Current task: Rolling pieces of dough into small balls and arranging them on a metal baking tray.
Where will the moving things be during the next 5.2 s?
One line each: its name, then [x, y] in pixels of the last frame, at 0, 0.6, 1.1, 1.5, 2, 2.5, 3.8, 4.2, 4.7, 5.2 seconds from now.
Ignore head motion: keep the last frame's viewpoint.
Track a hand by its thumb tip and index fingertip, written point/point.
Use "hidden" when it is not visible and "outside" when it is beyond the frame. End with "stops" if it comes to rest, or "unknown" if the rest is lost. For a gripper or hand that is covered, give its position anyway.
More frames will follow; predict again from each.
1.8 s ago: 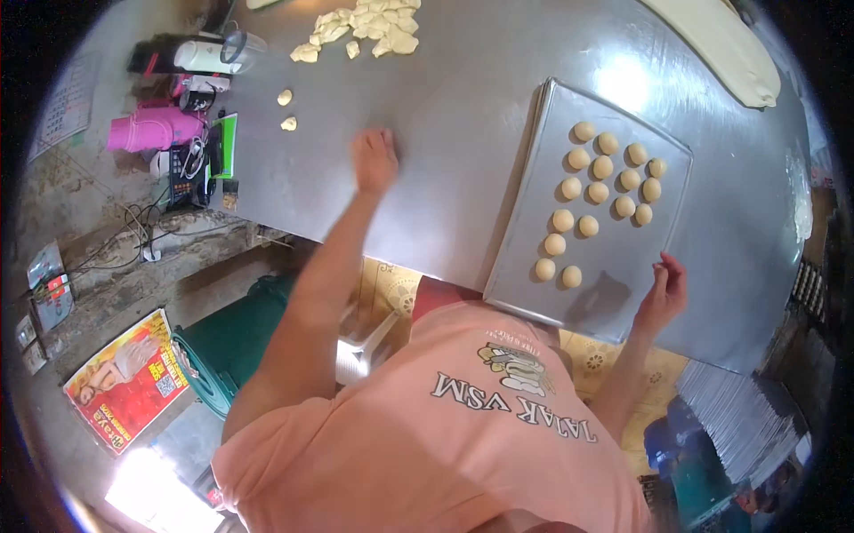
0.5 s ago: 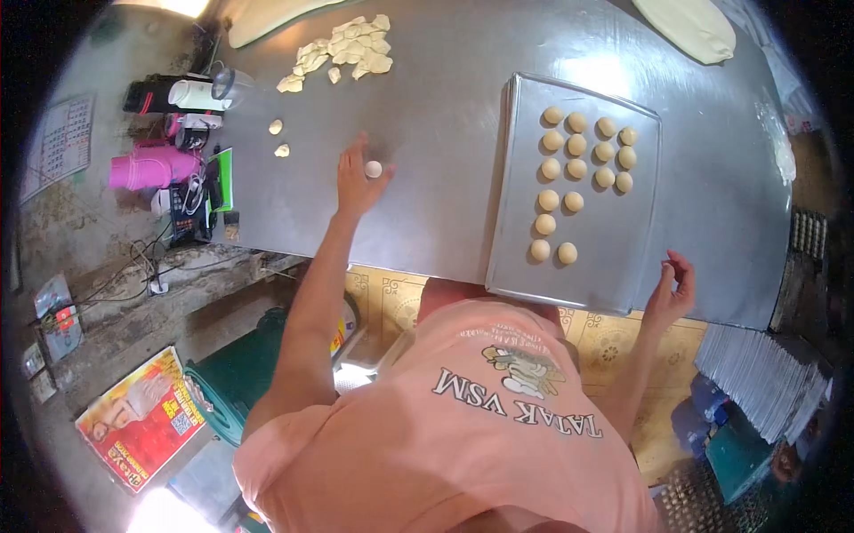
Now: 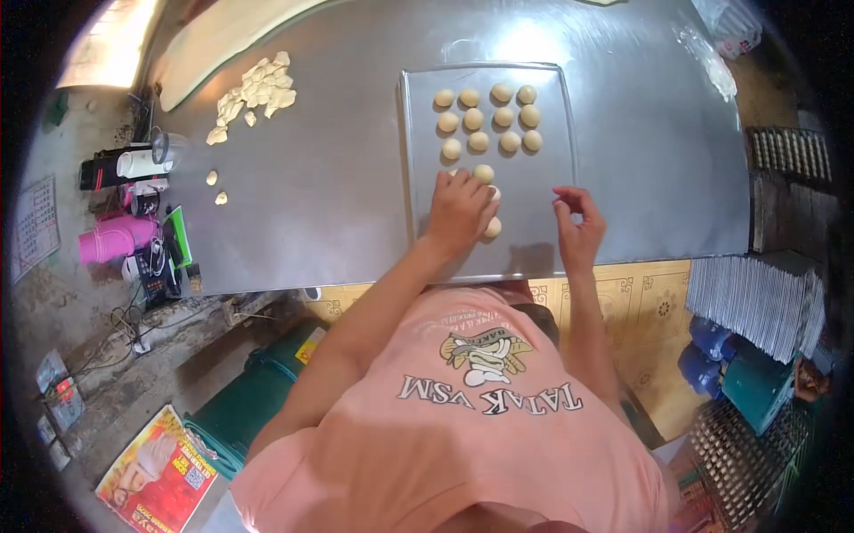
small dough ball: [222, 199] [222, 199] [222, 199] [222, 199] [222, 199] [222, 199] [261, 234] [210, 208] hidden hidden
small dough ball: [250, 119] [250, 119] [250, 119] [250, 119] [250, 119] [278, 178] [289, 217] [271, 207] [346, 175] hidden
rough dough scrap: hidden hidden hidden hidden hidden hidden hidden [276, 205] [270, 176] [270, 176]
left hand: [493, 208]/[486, 195] [467, 224]/[454, 212] [504, 95]/[496, 88] [477, 100]/[471, 88] [277, 134]/[278, 135] [290, 171]/[284, 177] [289, 224]/[287, 220] [230, 194]/[230, 195] [257, 231]/[258, 229] [246, 235]/[245, 238]
right hand: [556, 201]/[555, 190] [499, 205]/[507, 192] [519, 96]/[522, 85] [524, 100]/[530, 89] [517, 156]/[526, 141] [338, 148]/[340, 132] [283, 219]/[288, 219] [258, 208]/[267, 207] [348, 173]/[352, 167] [350, 173]/[358, 166]

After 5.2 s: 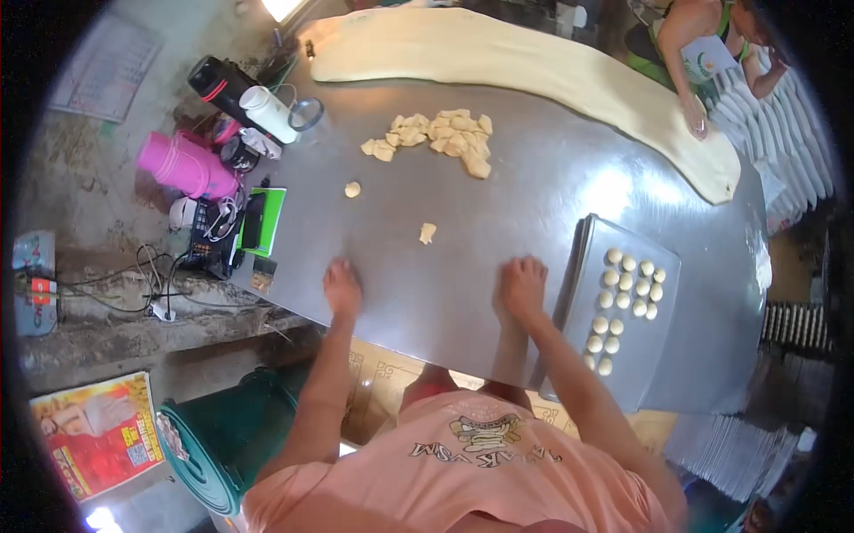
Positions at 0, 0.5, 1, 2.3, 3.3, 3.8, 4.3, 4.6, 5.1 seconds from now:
small dough ball: hidden hidden hidden hidden hidden [354, 260] [501, 254] [647, 324] [631, 336]
small dough ball: hidden hidden hidden hidden hidden [509, 280] [604, 322] [659, 332] [642, 337]
left hand: [353, 267]/[347, 269] [334, 270]/[329, 269] [338, 264]/[330, 262] [377, 279]/[369, 273] [374, 291]/[366, 285] [366, 266]/[357, 245] [499, 266]/[500, 253] [636, 334]/[641, 321] [662, 285]/[662, 275]
right hand: [502, 272]/[509, 268] [510, 266]/[515, 263] [518, 259]/[522, 257] [492, 282]/[495, 277] [500, 298]/[504, 295] [502, 284]/[508, 275] [593, 313]/[605, 297] [655, 342]/[666, 331] [651, 336]/[657, 325]

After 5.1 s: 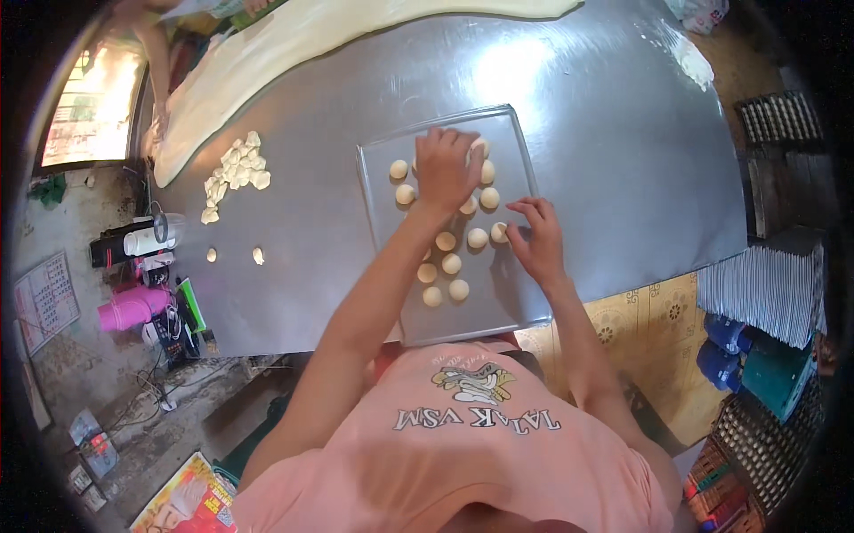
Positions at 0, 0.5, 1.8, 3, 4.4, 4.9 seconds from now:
small dough ball: [479, 148] [317, 261] hidden [406, 158] [478, 148] [478, 148]
left hand: [484, 159]/[477, 148] [337, 252]/[329, 245] [298, 260]/[296, 261] [402, 170]/[397, 159] [476, 210]/[467, 193] [494, 245]/[492, 228]
right hand: [511, 225]/[512, 209] [562, 229]/[560, 216] [550, 213]/[545, 202] [555, 232]/[551, 222] [490, 205]/[495, 189] [509, 240]/[506, 218]

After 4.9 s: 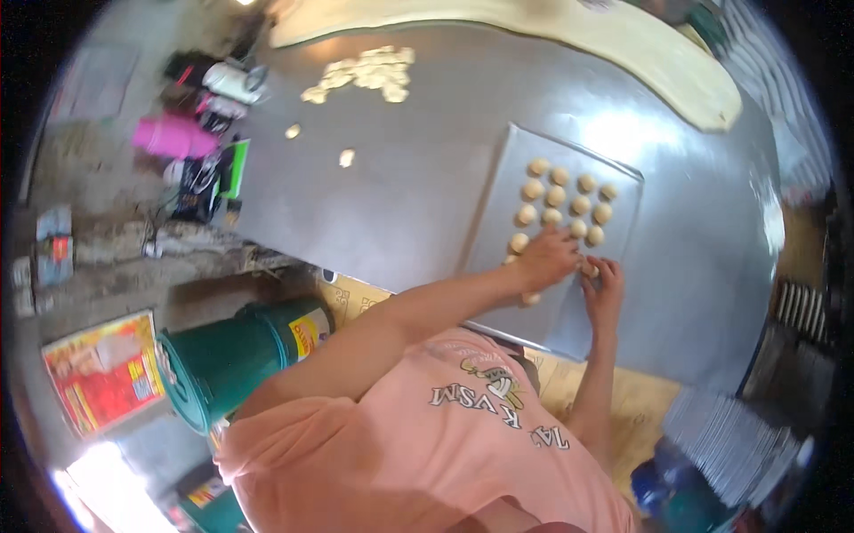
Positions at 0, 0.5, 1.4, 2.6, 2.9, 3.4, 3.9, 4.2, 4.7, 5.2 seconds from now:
small dough ball: hidden [313, 95] [345, 97] [315, 221] [299, 238] [282, 223] [279, 218] [294, 221] hidden hidden
wedge-shaped dough piece: hidden hidden hidden [432, 259] [407, 208] [370, 134] [350, 132] [340, 131] stops
left hand: [570, 275]/[577, 260] [369, 165]/[363, 154] [348, 99]/[341, 98] [336, 214]/[331, 202] [306, 222]/[306, 218] [286, 215]/[291, 219] [293, 203]/[295, 201] [305, 209]/[312, 207] [306, 218]/[303, 216] [313, 213]/[309, 209]
right hand: [582, 278]/[591, 258] [584, 290]/[592, 283] [434, 285]/[440, 281] [433, 232]/[439, 246] [433, 164]/[440, 191] [368, 112]/[375, 124] [392, 137]/[397, 140] [360, 88]/[362, 75] [435, 193]/[443, 197] [419, 225]/[432, 226]

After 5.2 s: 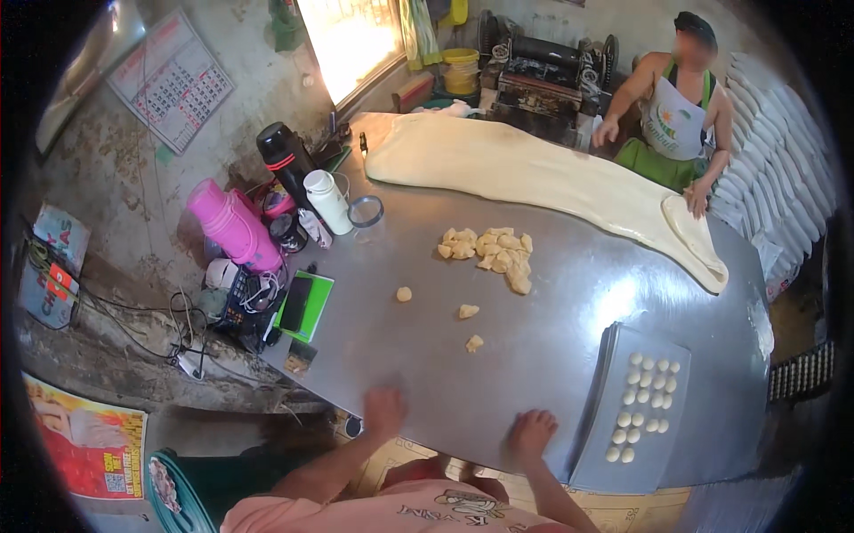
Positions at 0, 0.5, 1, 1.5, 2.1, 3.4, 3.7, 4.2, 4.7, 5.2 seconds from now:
left hand: [402, 384]/[395, 378] [404, 379]/[396, 375] [399, 379]/[392, 375] [383, 374]/[375, 369] [387, 380]/[383, 377] [422, 388]/[418, 381] [391, 358]/[384, 352] [371, 338]/[366, 336] [381, 325]/[372, 325] [413, 343]/[400, 324]
right hand: [521, 408]/[530, 408] [529, 406]/[537, 407] [534, 401]/[541, 403] [545, 395]/[551, 397] [550, 405]/[557, 405] [525, 407]/[530, 408] [543, 378]/[549, 377] [544, 368]/[550, 368] [549, 364]/[555, 366] [549, 375]/[560, 376]

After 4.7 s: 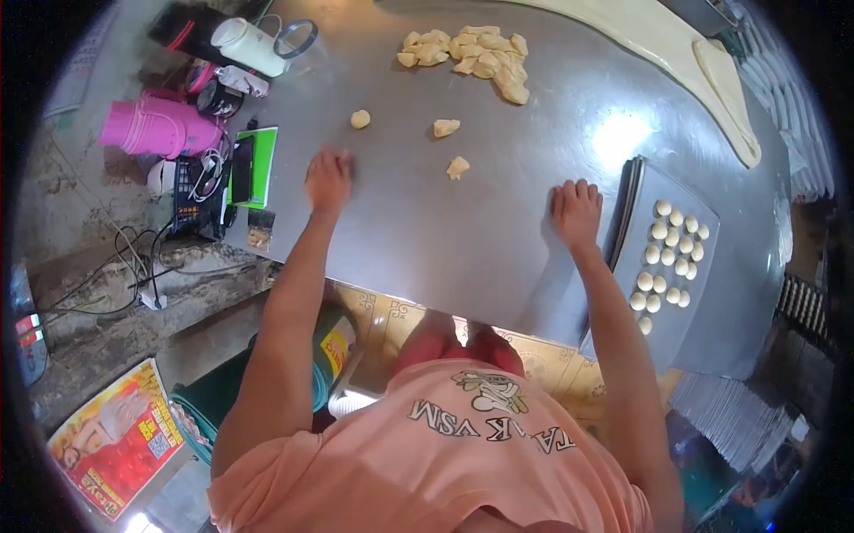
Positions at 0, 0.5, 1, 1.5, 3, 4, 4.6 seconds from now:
small dough ball: hidden hidden [413, 181] [665, 318] stops
small dough ball: hidden hidden [571, 249] [677, 322] stops
small dough piece: hidden hidden hidden hidden [500, 188] [536, 256] [558, 211]
left hand: [344, 163]/[335, 165] [382, 176]/[363, 156] [426, 183]/[419, 171] [660, 327]/[667, 315] [462, 172]/[462, 176] [399, 212]/[396, 202] [372, 194]/[365, 191]
right hand: [557, 196]/[564, 199] [557, 210]/[570, 212] [572, 259]/[575, 246] [666, 326]/[678, 316] [540, 174]/[538, 160] [523, 242]/[529, 239] [540, 217]/[543, 212]

